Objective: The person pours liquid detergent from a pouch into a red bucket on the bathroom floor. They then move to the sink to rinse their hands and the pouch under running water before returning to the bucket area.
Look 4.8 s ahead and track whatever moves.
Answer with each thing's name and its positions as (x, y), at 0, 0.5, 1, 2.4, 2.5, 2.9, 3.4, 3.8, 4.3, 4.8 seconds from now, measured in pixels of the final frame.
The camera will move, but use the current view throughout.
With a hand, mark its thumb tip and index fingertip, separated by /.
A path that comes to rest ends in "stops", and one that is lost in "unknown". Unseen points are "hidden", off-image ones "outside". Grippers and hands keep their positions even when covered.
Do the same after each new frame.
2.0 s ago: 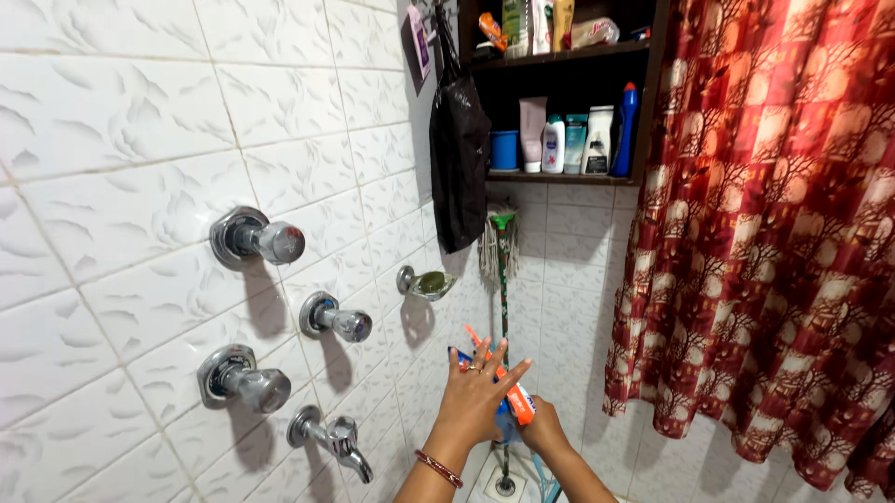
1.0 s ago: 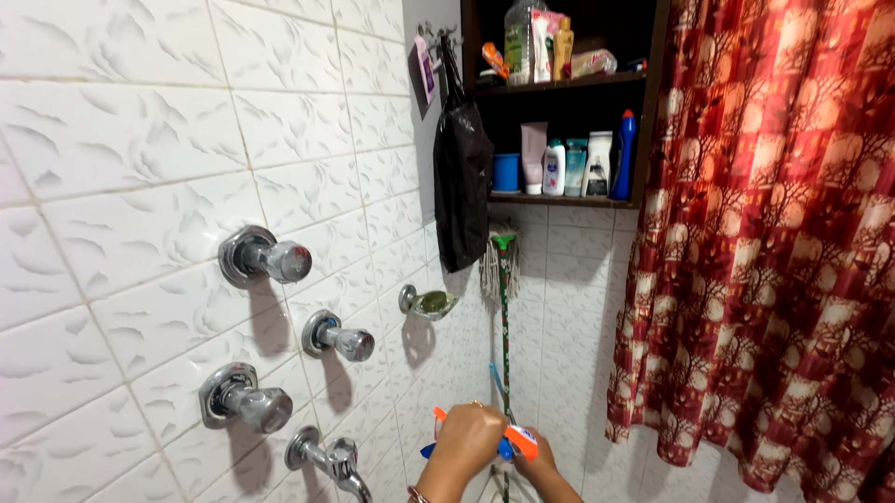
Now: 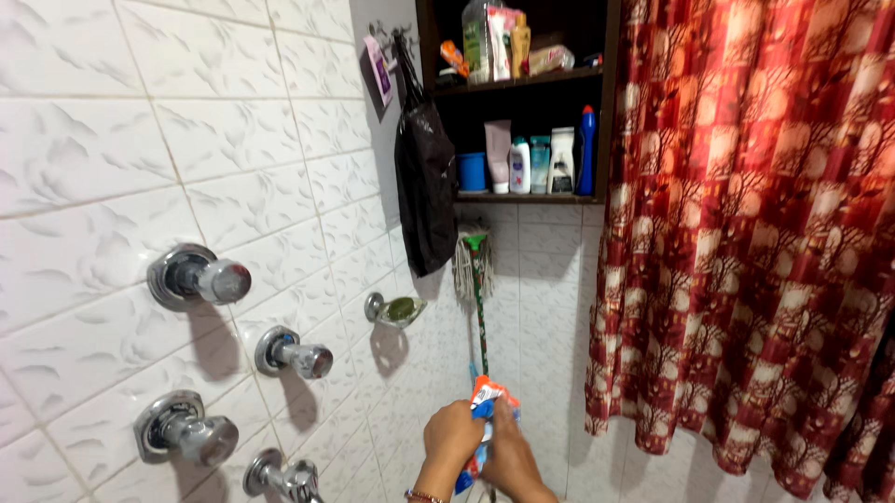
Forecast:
orange and blue detergent pouches: (485, 419) (492, 441) (475, 419) (508, 427) (512, 420) (524, 429) (466, 406) (477, 417) (504, 435) (501, 437)
left hand: (476, 417)/(470, 421) (501, 431)/(485, 413) (490, 407)/(479, 390) (520, 409)/(511, 418) (526, 412)/(504, 394) (532, 426)/(515, 419) (468, 392)/(465, 392) (453, 401)/(457, 390) (485, 427)/(462, 401) (501, 426)/(501, 417)
right hand: (482, 455)/(497, 390) (489, 433)/(493, 422) (465, 431)/(477, 411) (482, 437)/(485, 427) (485, 433)/(487, 426) (482, 444)/(483, 436) (501, 446)/(497, 435) (518, 407)/(502, 422) (521, 414)/(515, 396) (500, 415)/(519, 395)

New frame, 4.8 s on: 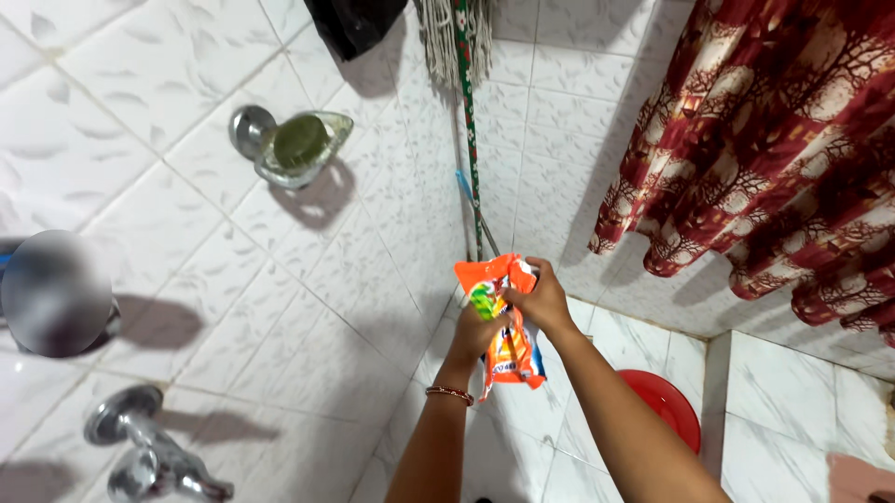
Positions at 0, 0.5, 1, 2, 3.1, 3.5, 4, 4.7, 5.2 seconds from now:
orange and blue detergent pouches: (503, 321) (479, 289) (459, 300) (436, 316) (437, 308) (441, 306) (447, 303) (470, 285) (471, 286)
dark clump of hair: (455, 288) (455, 288) (455, 288) (455, 288) (455, 288) (460, 290) (468, 287) (465, 260) (458, 266)
left hand: (506, 313)/(505, 297) (452, 270)/(455, 262) (439, 309)/(441, 307) (427, 318)/(423, 318) (425, 314)/(417, 312) (430, 312)/(426, 311) (435, 308)/(433, 308) (452, 285)/(452, 286) (448, 280)/(452, 282)
right hand: (504, 293)/(530, 261) (500, 255)/(496, 261) (478, 279)/(479, 279) (460, 311)/(453, 301) (465, 295)/(462, 283) (468, 286)/(469, 285) (460, 283)/(464, 286) (460, 256)/(462, 260) (459, 257)/(460, 258)

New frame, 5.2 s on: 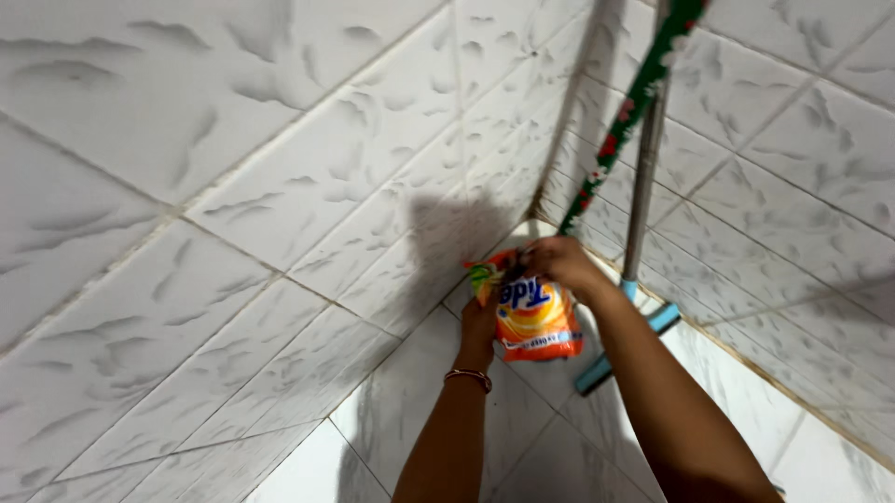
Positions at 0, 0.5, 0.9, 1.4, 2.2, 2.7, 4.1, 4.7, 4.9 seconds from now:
orange and blue detergent pouches: (529, 307) (477, 332) (462, 343) (452, 343) (504, 307) (557, 339) (595, 358) (618, 351) (651, 344)
small teal tube with white cap: (746, 424) (746, 424) (746, 424) (746, 424) (746, 424) (746, 424) (682, 335) (716, 321) (794, 319)
dark clump of hair: (515, 270) (460, 330) (450, 330) (446, 333) (516, 306) (592, 341) hidden hidden hidden
left hand: (494, 290)/(499, 290) (462, 334)/(455, 327) (444, 344)/(437, 337) (438, 344)/(429, 338) (487, 311)/(483, 305) (534, 346)/(524, 348) (607, 354)/(595, 354) (627, 350)/(624, 354) (663, 342)/(656, 338)
right hand: (525, 267)/(526, 267) (530, 295)/(522, 287) (517, 324)/(492, 296) (512, 302)/(504, 283) (519, 286)/(524, 280) (561, 352)/(579, 323) (625, 375)/(641, 382) (640, 359)/(641, 366) (687, 357)/(686, 366)

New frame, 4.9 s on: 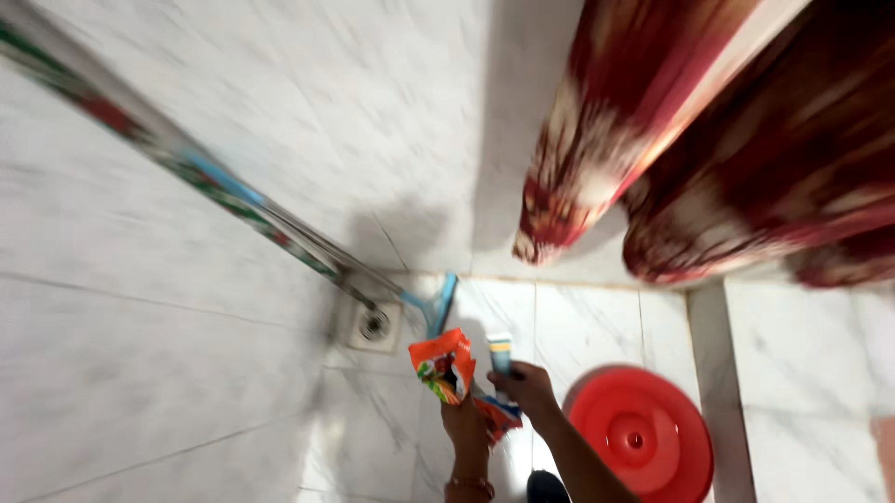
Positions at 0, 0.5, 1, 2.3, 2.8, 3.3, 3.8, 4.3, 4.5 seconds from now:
orange and blue detergent pouches: (457, 383) (344, 294) outside hidden outside outside hidden hidden hidden
small teal tube with white cap: (499, 358) (425, 294) hidden hidden hidden hidden hidden hidden hidden
left hand: (464, 378)/(461, 371) (353, 294)/(336, 278) outside unknown
right hand: (492, 376)/(497, 382) (409, 296)/(421, 292) outside unknown

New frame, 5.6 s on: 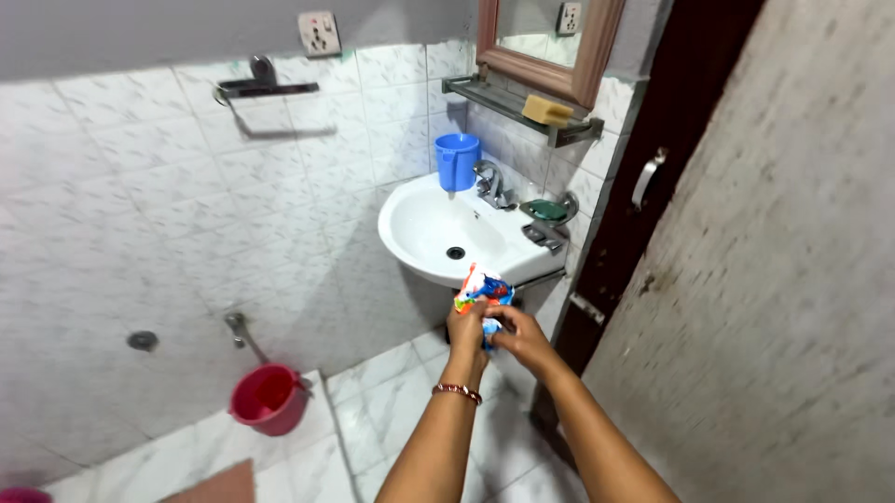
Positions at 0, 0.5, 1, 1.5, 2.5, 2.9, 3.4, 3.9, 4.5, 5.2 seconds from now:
orange and blue detergent pouches: (484, 300) (478, 256) (478, 215) (478, 214) (482, 233) (472, 216) (472, 221) (469, 214) (473, 200) (525, 229)
dark sachet strip: (543, 236) (543, 236) (532, 236) (522, 237) (479, 169) (477, 196) (480, 211) hidden hidden hidden
left hand: (485, 292)/(481, 281) (475, 256)/(471, 247) (474, 213)/(475, 207) (472, 213)/(470, 201) (466, 223)/(457, 210) (458, 218)/(453, 211) (450, 216)/(448, 205) (460, 203)/(469, 200) (464, 198)/(463, 198) (514, 206)/(529, 217)
right hand: (490, 337)/(483, 314) (535, 264)/(534, 261) (531, 232)/(536, 218) (522, 237)/(527, 242) (476, 179)/(477, 179) (479, 209)/(483, 201) (486, 210)/(513, 207) (468, 205)/(468, 209) (473, 199)/(478, 186) (533, 218)/(536, 219)

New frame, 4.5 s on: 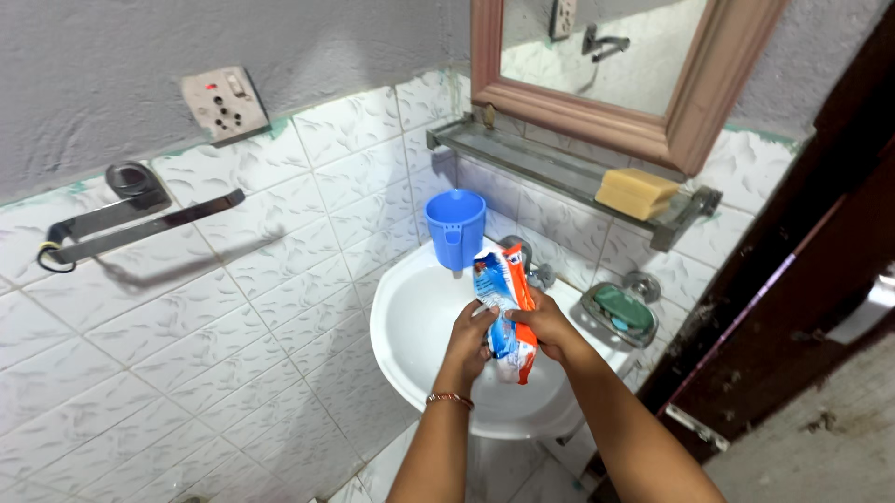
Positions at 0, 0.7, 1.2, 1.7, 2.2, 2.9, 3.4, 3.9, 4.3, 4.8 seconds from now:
orange and blue detergent pouches: (505, 310) (592, 353) (671, 323) (752, 312) (791, 350) outside outside hidden outside outside
brown door with cream panel: (818, 384) (818, 384) (818, 384) (818, 384) outside outside hidden hidden hidden hidden
left hand: (493, 310)/(487, 302) (576, 329)/(595, 336) (661, 319)/(668, 301) (750, 328)/(768, 281) (779, 361)/(793, 307) outside outside unknown
right hand: (508, 314)/(509, 289) (594, 329)/(602, 333) (719, 320)/(720, 296) (791, 291)/(820, 284) (832, 355)/(871, 361) outside unknown

